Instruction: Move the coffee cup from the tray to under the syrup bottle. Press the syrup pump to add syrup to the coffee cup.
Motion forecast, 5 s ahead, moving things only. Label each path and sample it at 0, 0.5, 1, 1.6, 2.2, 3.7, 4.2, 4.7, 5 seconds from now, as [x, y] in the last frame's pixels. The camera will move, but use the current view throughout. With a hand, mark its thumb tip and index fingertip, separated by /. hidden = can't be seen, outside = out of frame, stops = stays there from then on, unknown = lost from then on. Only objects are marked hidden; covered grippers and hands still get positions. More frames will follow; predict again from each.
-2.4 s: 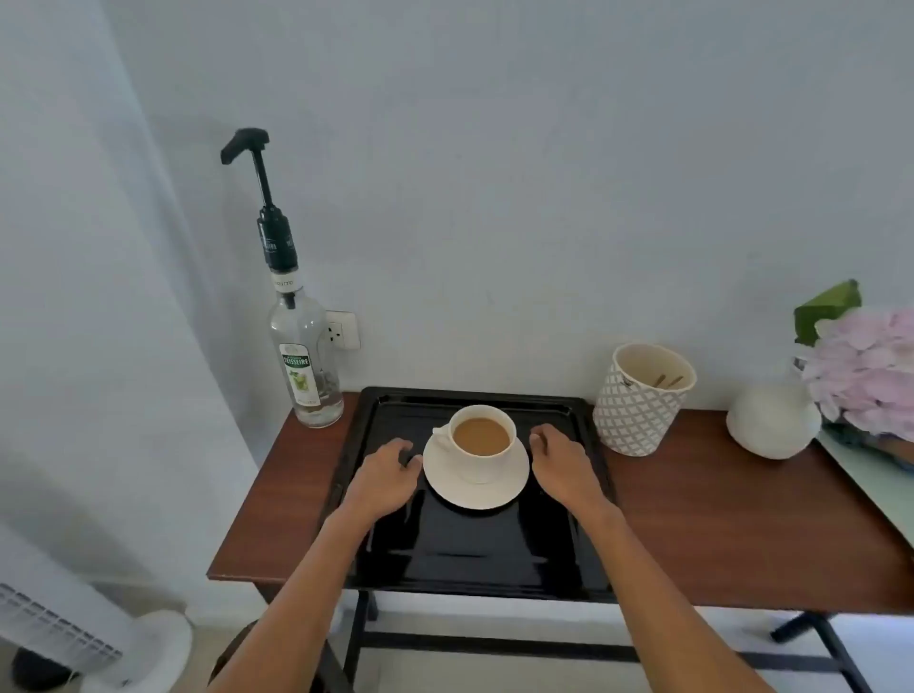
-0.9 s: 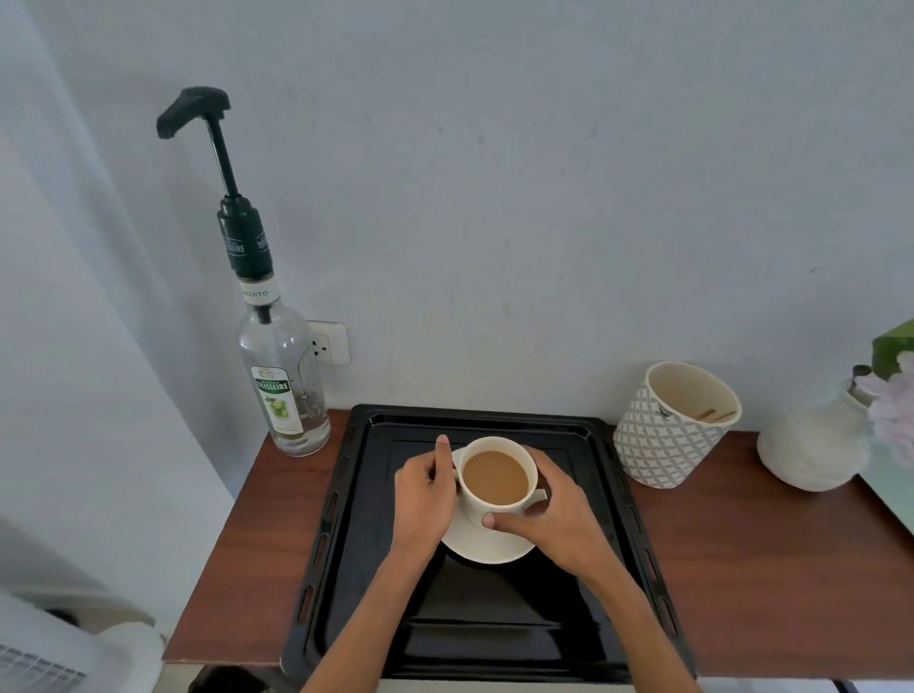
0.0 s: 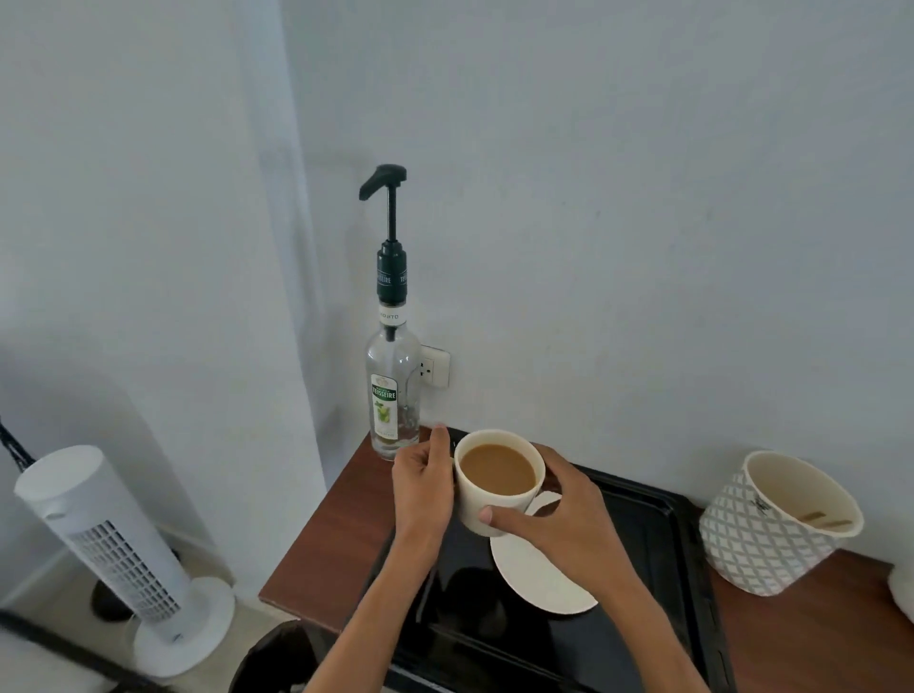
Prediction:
white coffee cup: [497, 481] [394, 407] [360, 327] [371, 271] [365, 258] [355, 256] stops
dark green syrup pump head: [384, 177] [384, 177] [384, 177] [392, 186] [396, 199] [387, 194] [387, 198] stops
left hand: [441, 427]/[441, 480] [336, 369]/[331, 407] [300, 287]/[289, 318] [310, 230]/[295, 253] [303, 217]/[285, 239] [294, 215]/[282, 236] stops
right hand: [480, 517]/[505, 452] [383, 441]/[409, 373] [428, 159]/[417, 166] [326, 125]/[349, 224] [347, 133]/[372, 210] [330, 108]/[369, 207] [323, 104]/[369, 205] [325, 109]/[371, 203] [331, 109]/[376, 199]

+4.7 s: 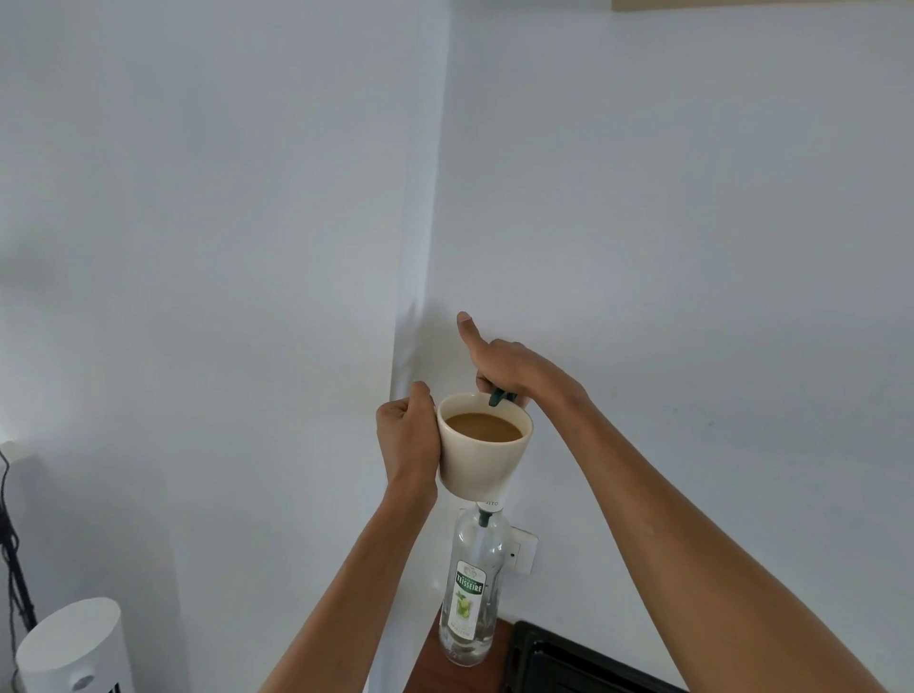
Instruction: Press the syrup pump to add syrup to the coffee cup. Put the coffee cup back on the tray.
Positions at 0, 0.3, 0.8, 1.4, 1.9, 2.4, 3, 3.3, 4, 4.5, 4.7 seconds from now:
white coffee cup: [483, 446] [478, 447] [478, 448] [479, 452] [479, 448] [481, 443] [479, 449] [473, 456] [495, 521] [588, 671] outside
left hand: [423, 400]/[416, 428] [421, 401]/[413, 428] [422, 405]/[413, 430] [423, 405]/[418, 431] [424, 401]/[420, 432] [427, 397]/[423, 428] [426, 402]/[418, 433] [419, 410]/[412, 438] [437, 467]/[432, 501] [515, 578]/[529, 632] [555, 635]/outside
right hand: [457, 316]/[483, 391] [460, 316]/[489, 389] [464, 318]/[490, 388] [465, 310]/[486, 400] [463, 311]/[479, 399] [450, 330]/[489, 392] [452, 332]/[483, 399] [475, 313]/[477, 403] [579, 361]/[548, 396] [627, 687]/[612, 645] outside

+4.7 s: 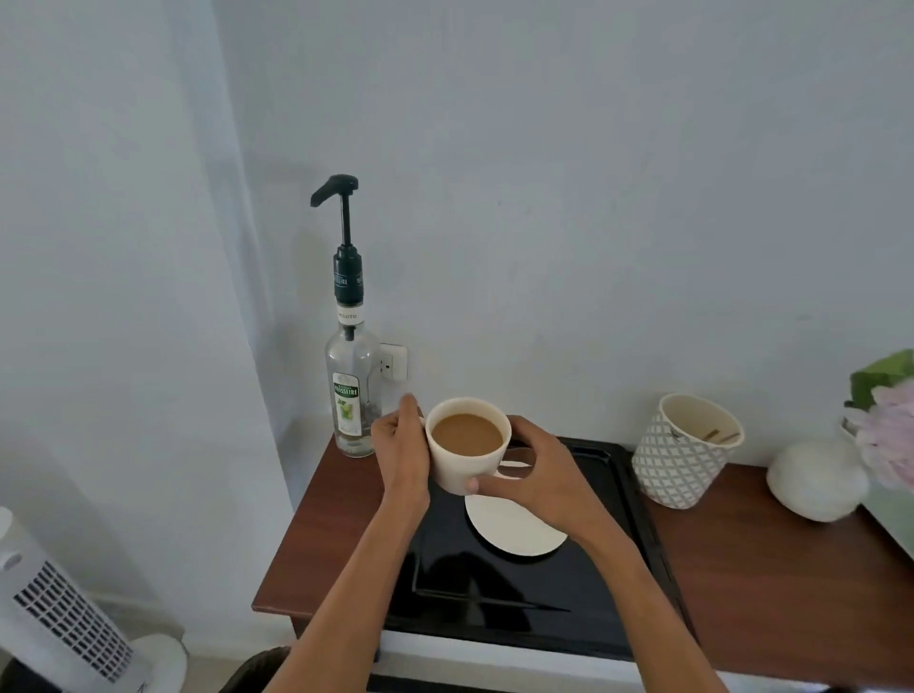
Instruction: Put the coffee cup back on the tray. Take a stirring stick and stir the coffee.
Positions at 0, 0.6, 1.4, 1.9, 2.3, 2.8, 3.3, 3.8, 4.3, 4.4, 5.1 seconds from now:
white coffee cup: [466, 446] [524, 488] stops
wooden stirring stick: hidden hidden hidden hidden hidden [737, 391] [591, 431] [547, 458] [565, 456] [548, 449] [569, 444]
wooden stirring stick: hidden hidden hidden hidden hidden [723, 412] [742, 435] stops
left hand: [412, 401]/[421, 437] [478, 438]/[484, 482] stops
right hand: [465, 487]/[480, 429] [521, 528]/[530, 469] [538, 524]/[551, 461] [752, 443]/[749, 417] [727, 443]/[715, 438] [790, 371]/[769, 365] [620, 402]/[602, 403] [547, 420]/[543, 453] [572, 416]/[566, 451] [558, 417]/[549, 447] [577, 406]/[569, 440]

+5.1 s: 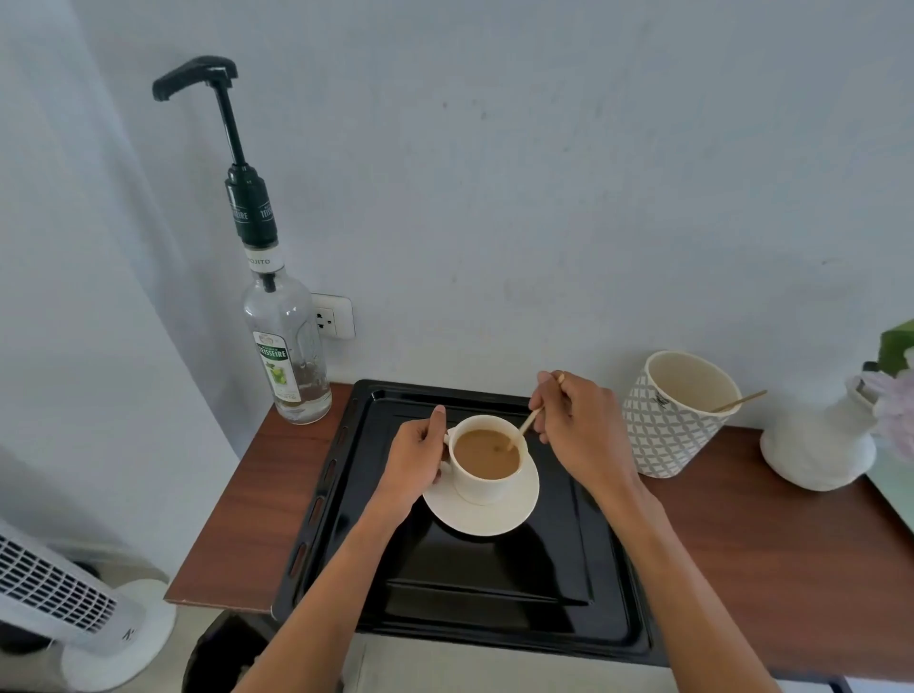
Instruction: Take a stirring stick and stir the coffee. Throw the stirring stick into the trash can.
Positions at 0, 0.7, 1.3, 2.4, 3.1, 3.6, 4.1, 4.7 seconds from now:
wooden stirring stick: [533, 416] [507, 417] [538, 428] [543, 425] [527, 440] [575, 465] [311, 485] [123, 526]
left hand: [441, 406]/[441, 453] [441, 407]/[443, 452] [442, 409]/[446, 453] [453, 421]/[437, 450] [419, 444]/[425, 450] [345, 470]/[350, 476] [69, 493]/[66, 477] [51, 477]/[29, 420]
right hand: [544, 372]/[534, 411] [524, 381]/[511, 414] [553, 383]/[541, 420] [556, 379]/[543, 418] [552, 399]/[534, 431] [622, 455]/[584, 465] [393, 474]/[354, 487] [166, 521]/[138, 528]

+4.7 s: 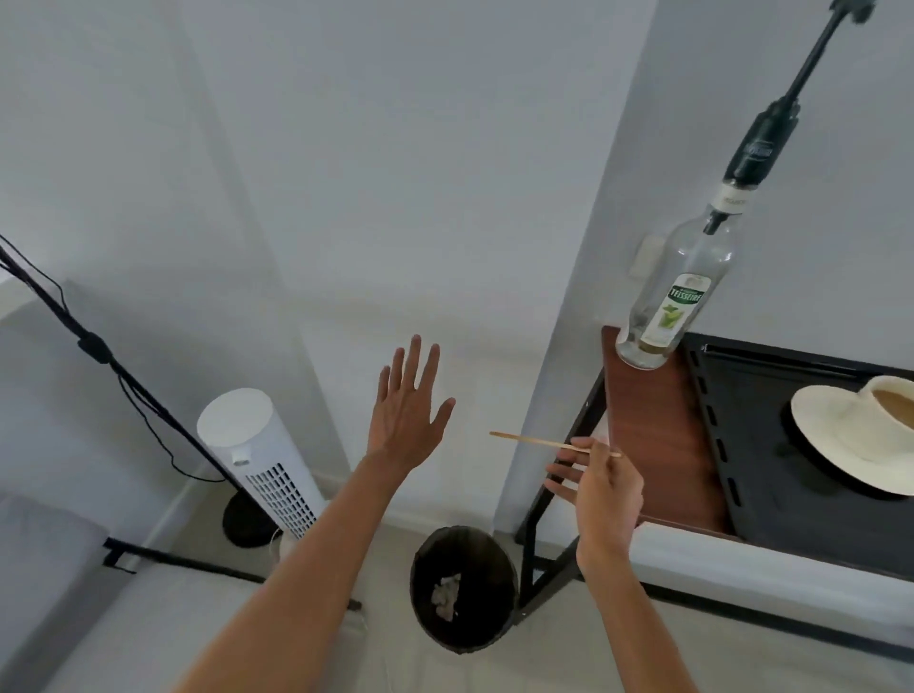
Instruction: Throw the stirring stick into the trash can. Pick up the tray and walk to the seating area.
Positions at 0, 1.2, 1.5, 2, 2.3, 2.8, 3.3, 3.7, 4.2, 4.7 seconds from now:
wooden stirring stick: [554, 444] [476, 557] [464, 559] hidden hidden hidden hidden hidden hidden hidden
left hand: [450, 397]/[430, 345] [483, 433]/[442, 378] [483, 433]/[442, 378] [451, 454]/[442, 410] [410, 527]/[396, 481] [398, 434]/[371, 379] [552, 402]/[511, 328] [752, 427]/[678, 346] [868, 434]/[781, 366] [780, 404]/[724, 361]
right hand: [602, 444]/[571, 447] [483, 548]/[476, 552] [473, 556]/[479, 550] [477, 533]/[492, 525] [456, 507]/[484, 494] [444, 406]/[489, 379] [610, 379]/[653, 346] [836, 388]/[865, 353] outside outside

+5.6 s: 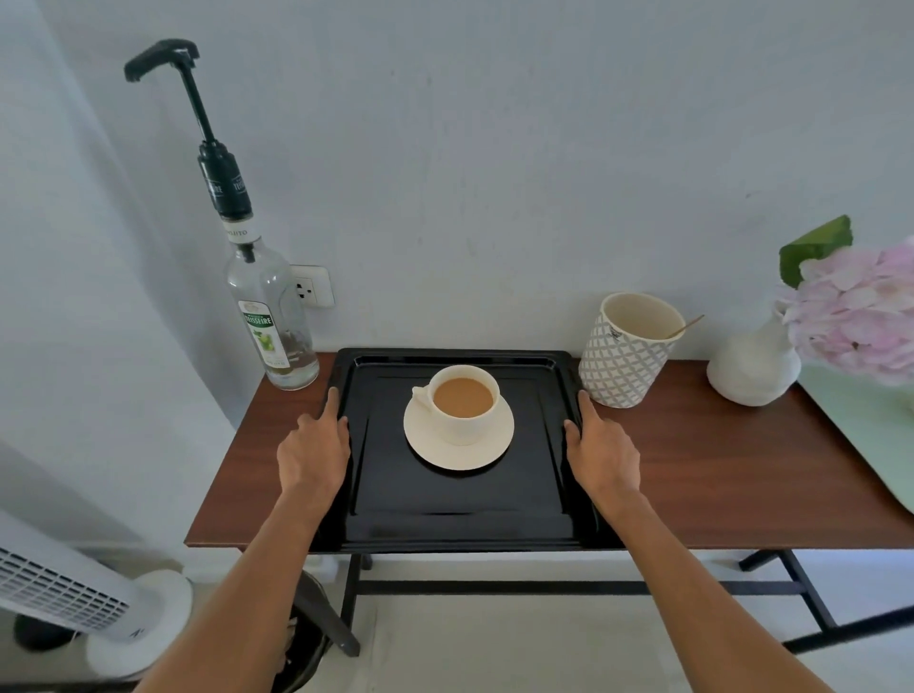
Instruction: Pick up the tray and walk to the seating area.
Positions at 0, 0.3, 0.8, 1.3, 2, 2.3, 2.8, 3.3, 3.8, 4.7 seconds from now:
white coffee cup: [463, 404] [463, 404] [464, 410] [437, 425] [326, 522] [183, 594] outside hidden hidden hidden
black tray: [458, 449] [459, 449] [459, 455] [434, 477] [338, 588] [212, 663] outside outside hidden hidden
white saucer: [458, 430] [458, 430] [461, 436] [435, 453] [332, 551] [203, 622] outside outside hidden hidden
left hand: [341, 416]/[328, 385] [341, 417]/[329, 386] [335, 421]/[325, 390] [291, 443]/[279, 407] [119, 604]/[97, 557] outside outside unknown
right hand: [573, 419]/[589, 390] [576, 419]/[587, 390] [581, 425]/[593, 394] [569, 438]/[582, 399] [490, 485]/[497, 434] [381, 512]/[385, 455] [33, 632]/[42, 561] outside outside unknown

